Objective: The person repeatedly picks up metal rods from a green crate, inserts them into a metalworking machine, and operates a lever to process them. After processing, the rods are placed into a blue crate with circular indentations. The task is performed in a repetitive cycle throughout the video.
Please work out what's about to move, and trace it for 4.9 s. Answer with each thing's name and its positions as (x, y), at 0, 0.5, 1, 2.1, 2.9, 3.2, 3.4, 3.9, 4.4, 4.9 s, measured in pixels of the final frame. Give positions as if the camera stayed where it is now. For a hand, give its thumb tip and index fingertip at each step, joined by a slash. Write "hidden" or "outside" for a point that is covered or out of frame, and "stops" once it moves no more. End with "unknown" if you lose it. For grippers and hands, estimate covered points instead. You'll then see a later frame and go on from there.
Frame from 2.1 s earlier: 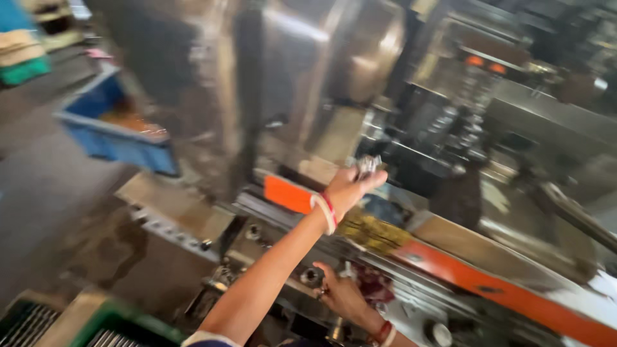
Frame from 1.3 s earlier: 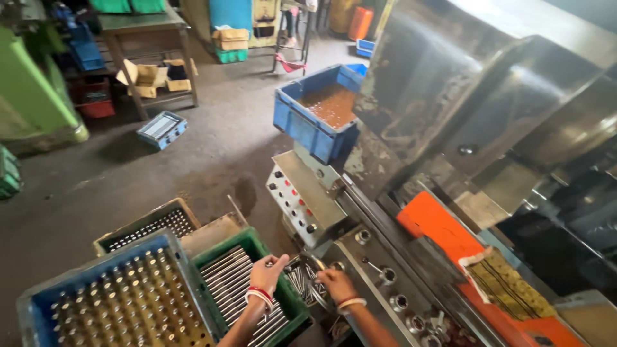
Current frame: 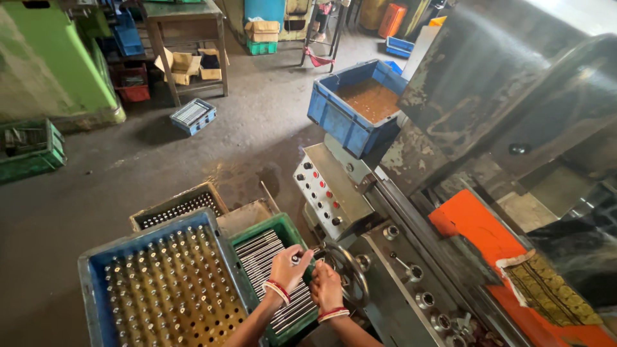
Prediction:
steel rod: (296, 262) (263, 272) (200, 281) hidden hidden hidden hidden hidden hidden hidden
steel rod: hidden hidden hidden (273, 281) (283, 312) (283, 309) (284, 313) (280, 314) (277, 315) (280, 320)
small metal driving clamp: (296, 257) (258, 264) hidden hidden hidden hidden hidden hidden hidden hidden
small metal hex key: (315, 260) (305, 258) (248, 283) hidden hidden hidden hidden hidden hidden hidden
left hand: (311, 251)/(304, 257) (271, 252)/(272, 262) (197, 266)/(204, 274) (195, 312)/(196, 318) (206, 311)/(200, 320) (199, 309)/(198, 312) (203, 313)/(204, 318) (204, 314)/(202, 320) (202, 314)/(200, 323) (204, 319)/(203, 323)
right hand: (321, 262)/(317, 275) (308, 260)/(304, 268) (270, 289)/(270, 286) (266, 285)/(266, 280) (275, 317)/(276, 309) (274, 314)/(277, 306) (277, 320)/(277, 310) (271, 321)/(272, 312) (271, 321)/(271, 311) (272, 327)/(272, 317)

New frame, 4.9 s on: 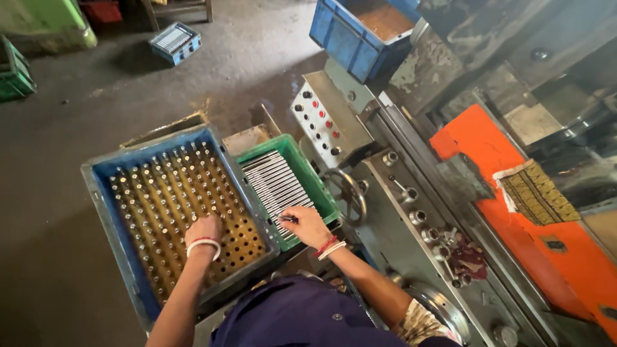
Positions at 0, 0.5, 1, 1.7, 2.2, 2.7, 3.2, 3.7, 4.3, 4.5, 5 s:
steel rod: (289, 219) (288, 222) (283, 204) (349, 210) (374, 202) (365, 227) (354, 231) (351, 204) (327, 204) (386, 182) (578, 172)
small metal driving clamp: hidden hidden hidden hidden (367, 197) (360, 195) (352, 192) (343, 190) (328, 181) (390, 159) hidden
small metal hex key: hidden hidden hidden hidden (403, 218) (417, 201) (391, 211) (355, 219) hidden hidden hidden
left hand: (215, 223)/(212, 228) (221, 211)/(209, 222) (262, 189)/(263, 206) (327, 175)/(331, 178) (386, 189)/(371, 198) (386, 189)/(382, 202) (379, 193)/(375, 205) (364, 188)/(358, 200) (332, 170)/(332, 175) (399, 150)/(395, 151) outside
right hand: (282, 225)/(282, 217) (284, 229)/(283, 222) (297, 215)/(299, 222) (358, 226)/(368, 222) (399, 221)/(395, 223) (418, 218)/(419, 209) (393, 222)/(400, 223) (351, 229)/(370, 246) (418, 241)/(429, 258) (556, 289)/(568, 285) outside

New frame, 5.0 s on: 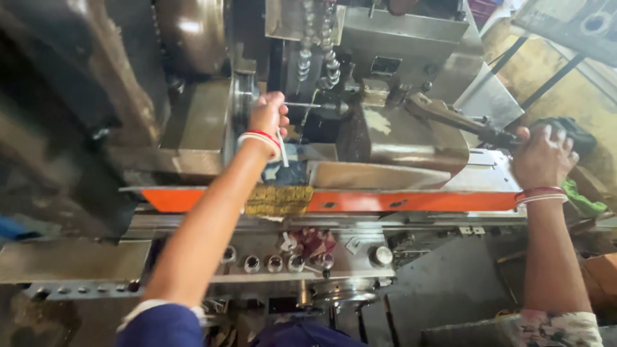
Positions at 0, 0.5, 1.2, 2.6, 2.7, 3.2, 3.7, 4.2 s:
steel rod: (297, 104) (301, 106) (299, 122) (292, 115) (291, 115) (290, 115) (286, 132) outside
steel rod: (281, 146) (306, 134) (308, 134) (301, 109) (300, 108) (298, 108) (305, 105) (305, 105)
small metal driving clamp: (276, 103) (276, 103) (274, 115) (270, 120) (269, 120) (270, 119) (270, 105) hidden
left hand: (281, 92)/(282, 94) (285, 92)/(292, 103) (283, 109)/(293, 107) (276, 100)/(280, 98) (275, 99)/(279, 99) (275, 99)/(280, 98) (289, 108)/(288, 101) outside
right hand: (524, 132)/(536, 136) (511, 136)/(516, 155) (515, 133)/(523, 154) (515, 129)/(523, 148) (511, 133)/(518, 156) (498, 148)/(520, 135) (306, 263)/(301, 246) (202, 263)/(200, 244)

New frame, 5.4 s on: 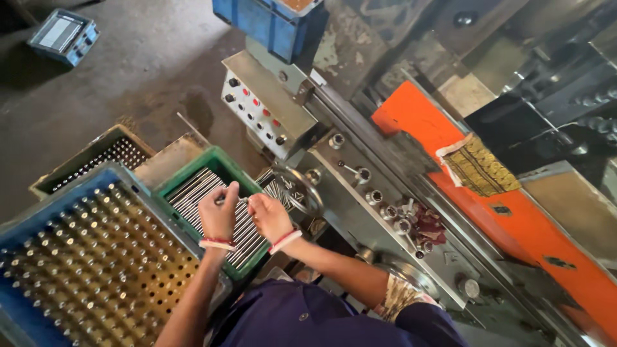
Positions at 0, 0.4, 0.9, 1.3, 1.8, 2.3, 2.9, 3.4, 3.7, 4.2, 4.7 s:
steel rod: (224, 212) (196, 259) (103, 287) (162, 303) hidden hidden hidden hidden hidden hidden hidden
steel rod: hidden hidden hidden hidden (226, 204) (181, 257) (245, 246) (233, 242) (237, 256) (233, 295) (267, 263)
small metal driving clamp: (220, 200) (190, 224) hidden hidden hidden (145, 265) (226, 237) (232, 236) (237, 252) (245, 256) (250, 256)
small metal hex key: (245, 200) (222, 230) (193, 218) hidden hidden hidden hidden hidden hidden (267, 277) hidden
left hand: (235, 184)/(234, 200) (208, 214)/(211, 225) (87, 265)/(103, 273) (171, 289)/(166, 300) (162, 257)/(164, 266) (162, 257)/(168, 266) (223, 223)/(231, 228) (247, 232)/(242, 229) (258, 242)/(249, 255) (266, 249)/(263, 267) (270, 243)/(263, 265)
right hand: (256, 197)/(255, 212) (226, 229)/(235, 229) (215, 212)/(214, 211) (193, 179)/(187, 180) (232, 203)/(226, 201) (206, 263)/(205, 251) (261, 263)/(269, 262) (265, 281)/(274, 274) (279, 279)/(279, 276) (282, 289)/(278, 281) (284, 272)/(287, 283)

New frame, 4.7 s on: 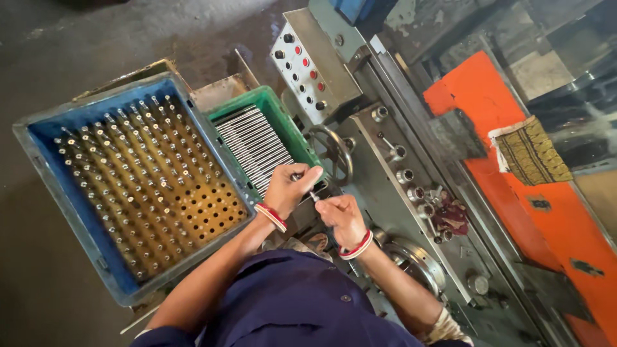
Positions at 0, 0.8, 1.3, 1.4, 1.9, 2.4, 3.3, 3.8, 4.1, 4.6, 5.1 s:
steel rod: (308, 190) (267, 202) (284, 216) (278, 215) (294, 162) (555, 82) (560, 154) (553, 152) stops
small metal driving clamp: (296, 176) (286, 188) (282, 193) (276, 193) (293, 141) hidden hidden hidden hidden hidden hidden
left hand: (319, 168)/(306, 189) (261, 167)/(259, 169) (287, 178)/(287, 181) (284, 180)/(284, 181) (307, 127)/(309, 127) (596, 54)/(595, 55) (593, 117)/(585, 127) (583, 113)/(578, 121) (587, 115)/(582, 122) (587, 114)/(583, 121) (582, 104)/(578, 118)
right hand: (321, 204)/(321, 215) (390, 237)/(389, 259) (366, 261)/(370, 277) (357, 267)/(364, 284) (427, 286)/(430, 287) outside outside outside outside outside outside

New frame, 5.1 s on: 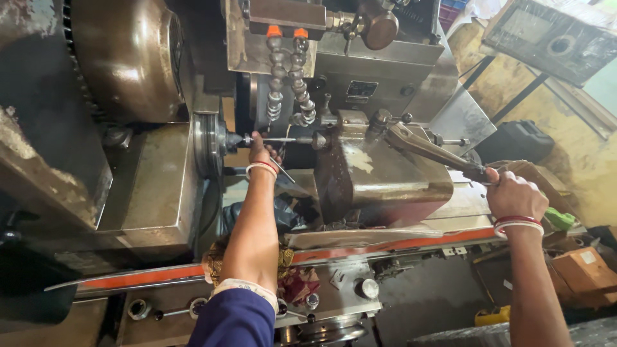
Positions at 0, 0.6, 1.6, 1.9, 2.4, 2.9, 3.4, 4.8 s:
steel rod: (275, 140) (268, 154) (261, 148) (262, 147) (263, 148) (258, 194) outside outside
steel rod: (282, 170) (288, 165) (274, 140) (274, 138) (272, 137) (282, 137) (282, 137) hidden
small metal driving clamp: (248, 140) hidden (237, 155) (238, 155) (238, 154) (247, 165) outside outside
small metal driving clamp: hidden hidden (249, 137) (249, 138) (248, 137) (235, 147) (213, 165) hidden
long tailstock lever with black grip: (447, 157) (449, 156) (445, 150) (441, 156) (448, 154) (441, 184) hidden hidden
short control lever with ball knob: (177, 311) (177, 311) (177, 311) (177, 311) (177, 311) (178, 309) (179, 307) outside
left hand: (252, 126)/(264, 132) (260, 142)/(266, 137) (248, 134)/(249, 133) (248, 132)/(250, 132) (249, 131)/(252, 130) (272, 158)/(276, 156) outside outside
right hand: (491, 170)/(503, 185) (489, 170)/(505, 182) (493, 159)/(505, 171) (485, 175)/(501, 198) (484, 174)/(506, 174) (267, 339)/(258, 313) (171, 337)/(167, 304) outside

